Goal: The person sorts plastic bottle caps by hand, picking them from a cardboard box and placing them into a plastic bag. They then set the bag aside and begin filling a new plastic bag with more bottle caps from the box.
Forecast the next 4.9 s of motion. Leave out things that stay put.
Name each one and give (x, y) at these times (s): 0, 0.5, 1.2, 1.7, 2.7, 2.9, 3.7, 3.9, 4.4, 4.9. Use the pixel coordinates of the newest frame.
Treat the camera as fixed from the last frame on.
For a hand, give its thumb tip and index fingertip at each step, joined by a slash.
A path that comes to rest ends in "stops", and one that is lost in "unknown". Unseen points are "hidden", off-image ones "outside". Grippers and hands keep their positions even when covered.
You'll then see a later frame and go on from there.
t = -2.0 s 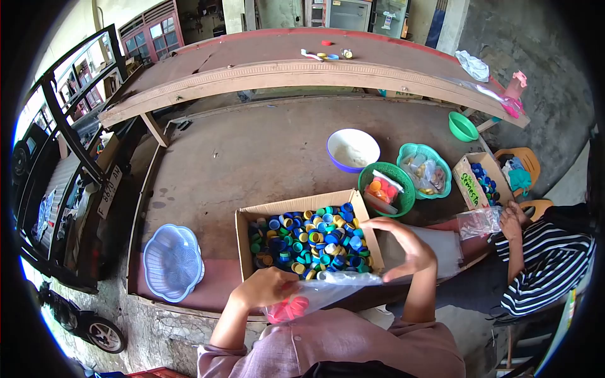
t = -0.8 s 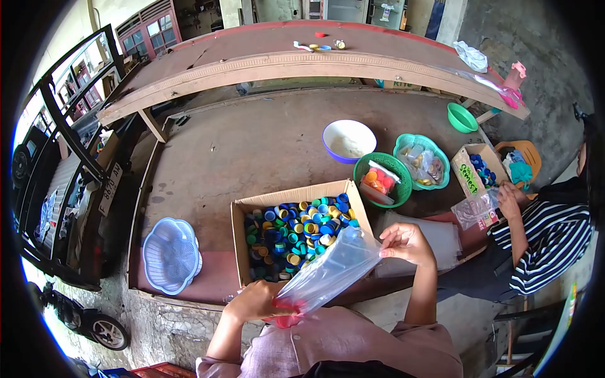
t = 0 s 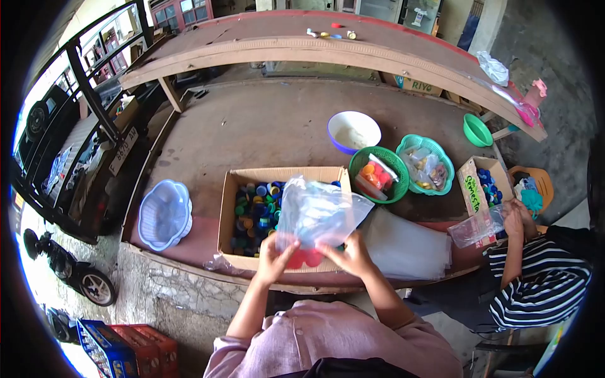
clear plastic bag with red caps: (317, 222) (311, 204) (309, 220) (287, 219) (324, 207) (330, 200) (320, 205) (319, 209) (302, 194) (296, 196)
left hand: (296, 240)/(295, 239) (293, 217)/(290, 210) (271, 210)/(268, 201) (267, 179)/(269, 152) (313, 226)/(311, 211) (313, 214)/(311, 210) (299, 214)/(298, 212) (301, 216)/(302, 217) (297, 217)/(283, 194) (291, 211)/(287, 209)
right hand: (319, 245)/(320, 235) (329, 211)/(326, 213) (332, 224)/(331, 222) (317, 216)/(316, 206) (353, 201)/(335, 203) (334, 230)/(349, 192) (329, 216)/(328, 216) (330, 217)/(331, 219) (317, 205)/(319, 200) (314, 206)/(315, 199)

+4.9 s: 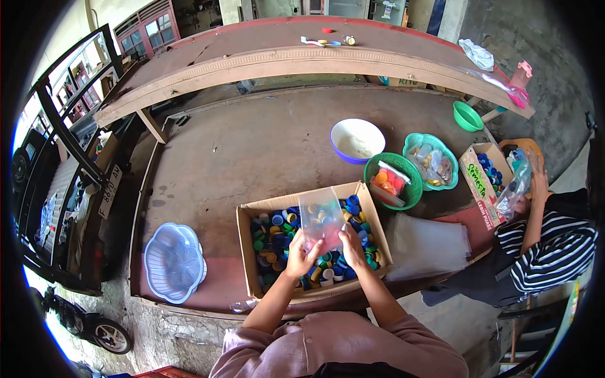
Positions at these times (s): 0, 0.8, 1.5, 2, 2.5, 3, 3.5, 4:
clear plastic bag with red caps: (321, 222) (334, 224) (328, 241) (325, 235) (332, 238) (327, 238) stops
left hand: (320, 239)/(317, 238) (318, 236)/(320, 232) (314, 232)/(319, 235) (304, 227)/(311, 232) (306, 228)/(301, 229) (304, 238)/(295, 233) (309, 249)/(307, 243) (303, 248)/(301, 245)
right hand: (341, 228)/(339, 220) (337, 231)/(336, 224) (344, 226)/(339, 226) (346, 227)/(345, 229) (353, 225)/(350, 222) (348, 225)/(345, 222) (348, 234)/(346, 227) (344, 228)/(348, 223)

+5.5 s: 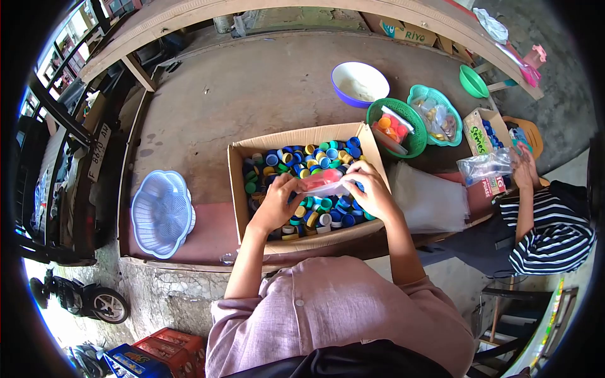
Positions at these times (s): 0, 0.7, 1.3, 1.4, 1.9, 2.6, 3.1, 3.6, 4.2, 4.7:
clear plastic bag with red caps: (321, 182) (312, 181) (310, 181) (309, 182) (309, 185) (309, 189) (309, 196) (328, 212) (336, 225) (339, 219)
left hand: (300, 190)/(301, 180) (305, 209)/(301, 205) (299, 203)/(297, 203) (299, 204)/(296, 198) (315, 212)/(309, 197) (306, 211)/(304, 201) (309, 210)/(309, 202) (321, 226)/(324, 210) (331, 233)/(329, 210) (332, 215)/(329, 212)
right hand: (346, 181)/(344, 175) (339, 172)/(339, 169) (335, 187)/(332, 179) (333, 185)/(329, 181) (332, 197)/(329, 182) (328, 201)/(325, 190) (328, 209)/(328, 203) (335, 222)/(336, 215) (343, 228)/(343, 212) (346, 219)/(347, 207)

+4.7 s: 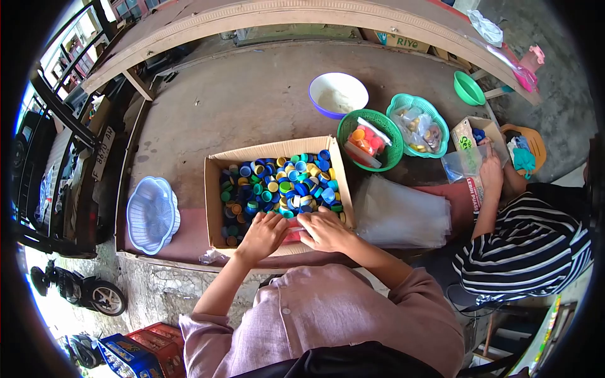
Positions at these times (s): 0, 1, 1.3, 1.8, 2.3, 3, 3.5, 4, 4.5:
clear plastic bag with red caps: (294, 231) (362, 142) stops
empty clear plastic bag: hidden hidden hidden hidden (403, 213) (273, 225) (271, 226) (223, 236) (186, 257)
left hand: (287, 227)/(283, 223) (272, 195)/(281, 197) (265, 191)/(274, 192) (257, 191)/(265, 190) (189, 220)/(199, 210) (233, 239)/(248, 221) (245, 273)/(233, 260) (184, 271)/(174, 260) (214, 257)/(203, 243)
right hand: (301, 231)/(303, 220) (384, 143)/(373, 141) (371, 140)/(370, 143) (384, 139)/(386, 134) (379, 207)/(383, 204) (297, 226)/(276, 217) (328, 187)/(308, 185) (302, 198)/(306, 182) (226, 259)/(225, 243)

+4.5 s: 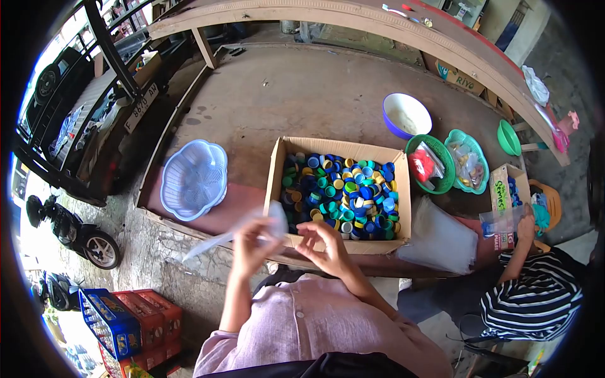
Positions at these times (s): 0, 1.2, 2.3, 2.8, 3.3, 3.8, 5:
empty clear plastic bag: (248, 232) (293, 254) (301, 258) (294, 261) (278, 249) (293, 237) (229, 233)
left hand: (281, 238)/(274, 221) (272, 243)/(275, 243) (276, 240)/(303, 242) (284, 266)/(279, 248) (272, 267)/(248, 262) (266, 255)/(258, 251) (250, 264)/(246, 220)
right hand: (297, 243)/(299, 226) (301, 254)/(302, 256) (326, 227)/(321, 234) (299, 250)/(293, 258) (276, 281)/(281, 237) (314, 245)/(303, 228) (243, 259)/(248, 239)

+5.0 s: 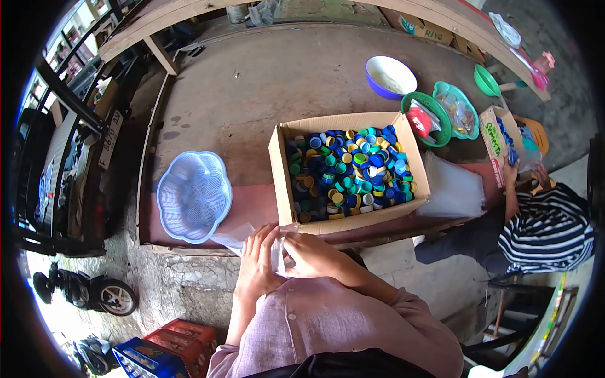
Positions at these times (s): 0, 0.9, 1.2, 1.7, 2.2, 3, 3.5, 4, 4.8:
empty clear plastic bag: (260, 244) (246, 200) (281, 163) (298, 163) (296, 162) (248, 186) (251, 210) (279, 177) (279, 176)
left hand: (291, 268)/(277, 225) (265, 204)/(210, 189) (293, 163)/(266, 159) (311, 167)/(293, 156) (309, 164)/(288, 155) (257, 183)/(225, 184) (258, 207)/(230, 210) (291, 175)/(270, 173) (289, 175)/(267, 166)
right hand: (283, 265)/(281, 242) (376, 182)/(376, 170) (384, 164)/(380, 153) (394, 151)/(392, 147) (384, 151)/(389, 151) (388, 152)/(393, 138) (337, 164)/(330, 159) (336, 159)/(335, 154) (340, 156)/(336, 151)

